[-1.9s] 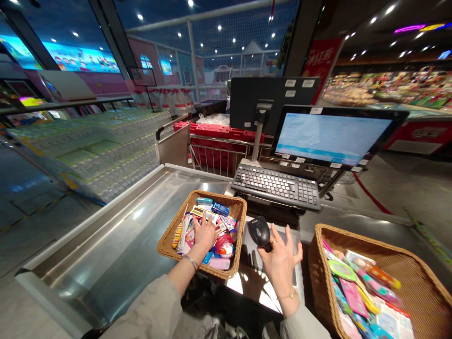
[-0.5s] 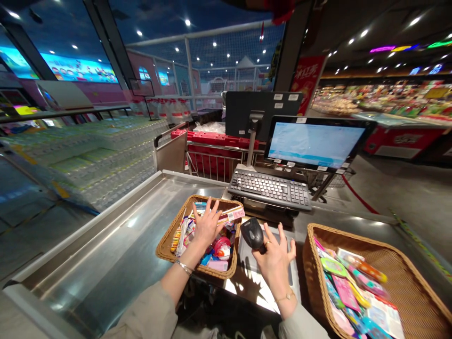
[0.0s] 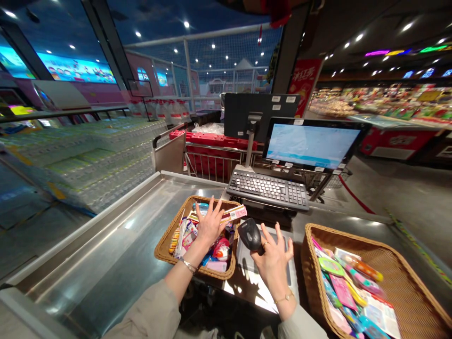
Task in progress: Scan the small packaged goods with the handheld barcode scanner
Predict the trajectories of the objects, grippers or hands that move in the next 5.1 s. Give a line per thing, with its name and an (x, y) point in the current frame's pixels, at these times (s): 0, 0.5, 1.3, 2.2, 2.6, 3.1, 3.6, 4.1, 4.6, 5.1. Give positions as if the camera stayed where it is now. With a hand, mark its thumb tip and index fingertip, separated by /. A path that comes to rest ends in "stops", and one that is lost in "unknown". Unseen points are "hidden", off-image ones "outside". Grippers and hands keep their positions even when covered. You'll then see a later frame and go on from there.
black handheld barcode scanner: (249, 234) (248, 234) (251, 235) (279, 238) (293, 242) (311, 251) (336, 265) (364, 285) (392, 303) (423, 325)
slim white, red and yellow box: (233, 214) (234, 213) (238, 212) (262, 211) (275, 213) (293, 216) (313, 223) (338, 234) (355, 247) (379, 265)
left hand: (227, 221)/(226, 212) (227, 220)/(227, 210) (230, 218)/(231, 209) (255, 218)/(254, 208) (268, 220)/(268, 209) (284, 223)/(282, 212) (303, 229)/(303, 217) (324, 238)/(326, 226) (339, 246)/(342, 234) (357, 253)/(371, 243)
right hand: (259, 249)/(254, 237) (257, 248)/(253, 236) (261, 248)/(257, 233) (287, 254)/(286, 238) (301, 260)/(301, 243) (318, 269)/(319, 254) (338, 280)/(345, 269) (369, 303)/(381, 291) (397, 326)/(415, 313) outside/(438, 338)

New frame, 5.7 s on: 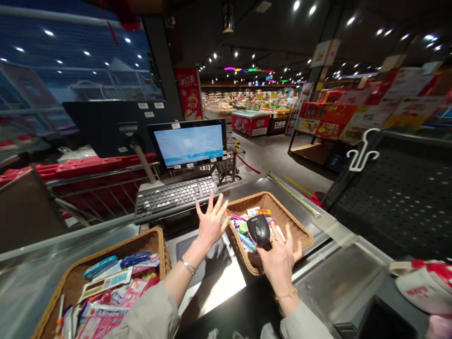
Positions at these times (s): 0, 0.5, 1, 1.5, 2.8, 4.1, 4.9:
black handheld barcode scanner: (258, 230) (230, 232) (203, 241) (187, 250) (168, 263) (171, 259) (173, 256)
flat pink packet: (97, 326) (97, 326) (97, 326) (97, 326) hidden (104, 338) (120, 304)
left hand: (230, 217)/(230, 202) (203, 227)/(199, 211) (171, 246)/(166, 229) (144, 267)/(138, 250) (103, 322)/(105, 301) (105, 321)/(100, 327) (102, 292)/(105, 300)
right hand: (260, 240)/(265, 229) (233, 242)/(235, 232) (210, 254)/(208, 242) (195, 262)/(193, 252) (176, 273)/(175, 263) (178, 269)/(177, 260) (183, 265)/(180, 257)

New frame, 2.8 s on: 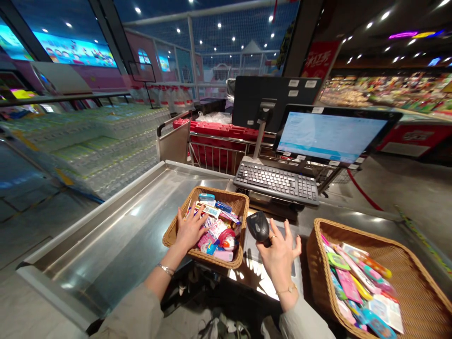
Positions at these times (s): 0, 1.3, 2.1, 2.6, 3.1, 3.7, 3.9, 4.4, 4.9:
flat pink packet: hidden (202, 234) (214, 225) (217, 224) (217, 223) (218, 220) (219, 218) (228, 211) (236, 210)
left hand: (207, 226)/(210, 216) (206, 226)/(203, 227) (211, 210)/(209, 215) (213, 227)/(215, 212) (211, 229)/(217, 211) (213, 228)/(216, 210) (214, 223)/(217, 206) (223, 218)/(225, 201) (232, 218)/(233, 198)
right hand: (263, 239)/(262, 230) (265, 237)/(264, 229) (269, 238)/(267, 229) (269, 238)/(268, 230) (271, 239)/(270, 231) (270, 239)/(269, 231) (268, 238)/(267, 230) (269, 238)/(268, 228) (273, 240)/(271, 230)

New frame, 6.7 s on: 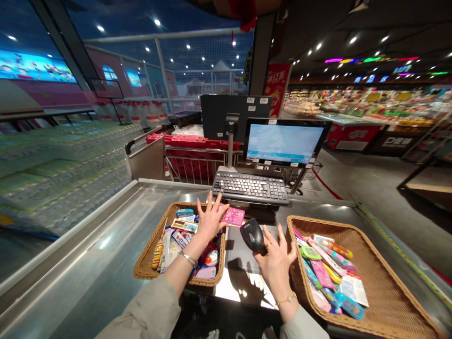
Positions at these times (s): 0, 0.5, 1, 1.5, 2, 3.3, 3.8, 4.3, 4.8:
black handheld barcode scanner: (252, 234) (267, 236) (291, 243) (313, 251) (330, 257) (347, 266) (314, 249) (288, 238) (265, 233)
flat pink packet: (233, 217) (243, 216) (261, 217) (277, 220) (292, 225) (309, 243) stops
left hand: (229, 224)/(229, 205) (239, 224)/(240, 204) (257, 224)/(258, 205) (274, 227)/(277, 207) (288, 230)/(293, 210) (302, 227)/(309, 211) unknown
right hand: (260, 247)/(257, 237) (275, 251)/(273, 238) (297, 258)/(297, 246) (317, 266)/(320, 255) (336, 275)/(340, 262) (351, 282)/(357, 273) (317, 261)/(321, 254) (293, 253)/(293, 243) (270, 247)/(270, 237)

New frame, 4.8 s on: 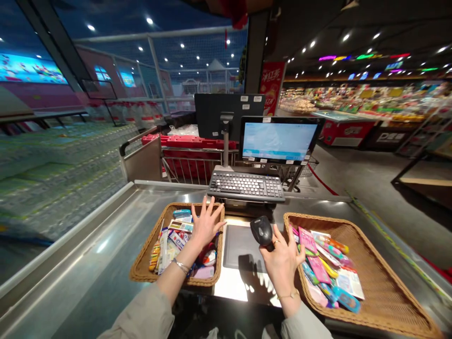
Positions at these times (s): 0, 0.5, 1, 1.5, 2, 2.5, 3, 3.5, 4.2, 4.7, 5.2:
black handheld barcode scanner: (261, 231) (248, 230) (241, 231) (236, 233) (233, 233) (229, 233) (228, 232) (232, 230) (232, 230) (235, 232) (238, 231)
slim white box with blue end: hidden hidden hidden hidden hidden hidden hidden hidden hidden (179, 241) (191, 239)
left hand: (223, 221)/(223, 205) (207, 227)/(206, 211) (197, 235)/(196, 218) (186, 244)/(188, 228) (176, 246)/(178, 229) unknown
right hand: (266, 245)/(266, 235) (254, 243)/(253, 234) (246, 244)/(246, 237) (242, 246)/(241, 240) (239, 245)/(238, 239) (233, 244)/(232, 237) (233, 244)/(232, 236) (238, 243)/(237, 233) (237, 243)/(236, 233) (240, 244)/(239, 236) (244, 243)/(242, 235)

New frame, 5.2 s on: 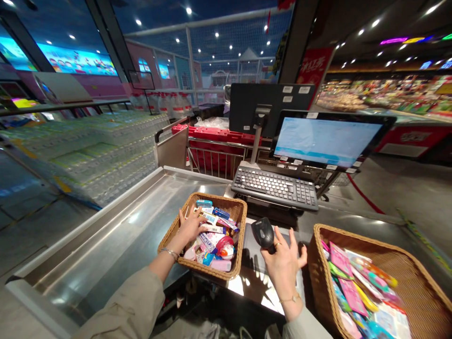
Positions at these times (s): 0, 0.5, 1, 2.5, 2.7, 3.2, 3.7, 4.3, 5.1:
black handheld barcode scanner: (263, 233) (265, 233) (265, 231) (256, 231) (254, 231) (252, 233) (252, 233) (270, 233) (307, 245)
slim white box with blue end: (212, 229) (214, 228) (213, 227) (233, 212) (232, 210) (234, 210) (236, 209) (250, 208) (284, 214)
left hand: (206, 228)/(207, 222) (209, 229)/(209, 227) (209, 229)/(208, 226) (225, 216)/(225, 212) (225, 215)/(224, 210) (226, 213)/(226, 209) (227, 213)/(227, 208) (241, 211)/(241, 206) unknown
right hand: (268, 246)/(267, 238) (271, 247)/(269, 239) (271, 246)/(269, 237) (263, 243)/(260, 233) (261, 243)/(258, 233) (262, 245)/(257, 236) (261, 245)/(256, 234) (278, 247)/(276, 234) (315, 263)/(316, 248)

